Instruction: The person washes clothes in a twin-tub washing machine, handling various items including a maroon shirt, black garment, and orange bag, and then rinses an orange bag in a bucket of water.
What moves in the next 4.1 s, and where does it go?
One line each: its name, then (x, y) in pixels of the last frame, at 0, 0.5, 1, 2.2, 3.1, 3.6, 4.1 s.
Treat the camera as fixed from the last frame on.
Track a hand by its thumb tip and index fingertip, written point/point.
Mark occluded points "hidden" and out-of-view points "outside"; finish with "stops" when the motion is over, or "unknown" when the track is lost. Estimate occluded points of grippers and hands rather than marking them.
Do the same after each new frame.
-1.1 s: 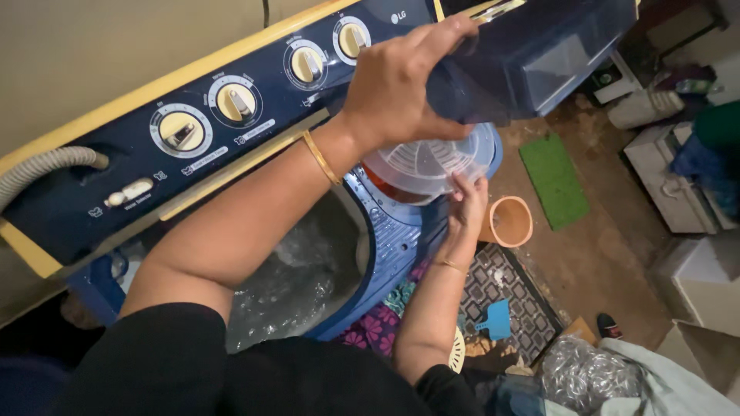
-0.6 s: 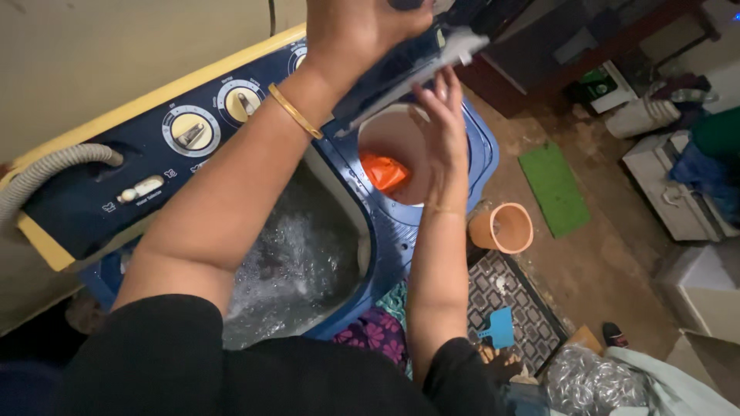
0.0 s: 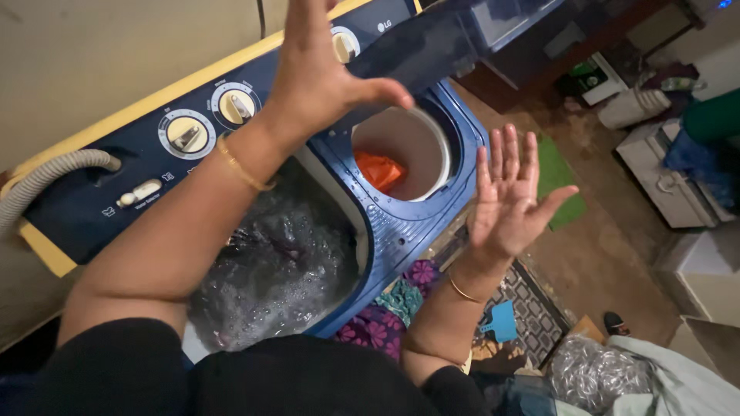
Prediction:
dark blue spin tub lid with yellow disc: (445, 44) (466, 104) (486, 35) (423, 8) (457, 85) (392, 75) (392, 75)
left hand: (397, 107)/outside (316, 149)/(239, 31) (316, 137)/(246, 39) (391, 91)/(363, 29) (342, 225)/(329, 168) (145, 305)/(95, 256) outside
right hand: (570, 188)/(525, 134) (586, 188)/(531, 127) (574, 49)/(561, 22) unknown

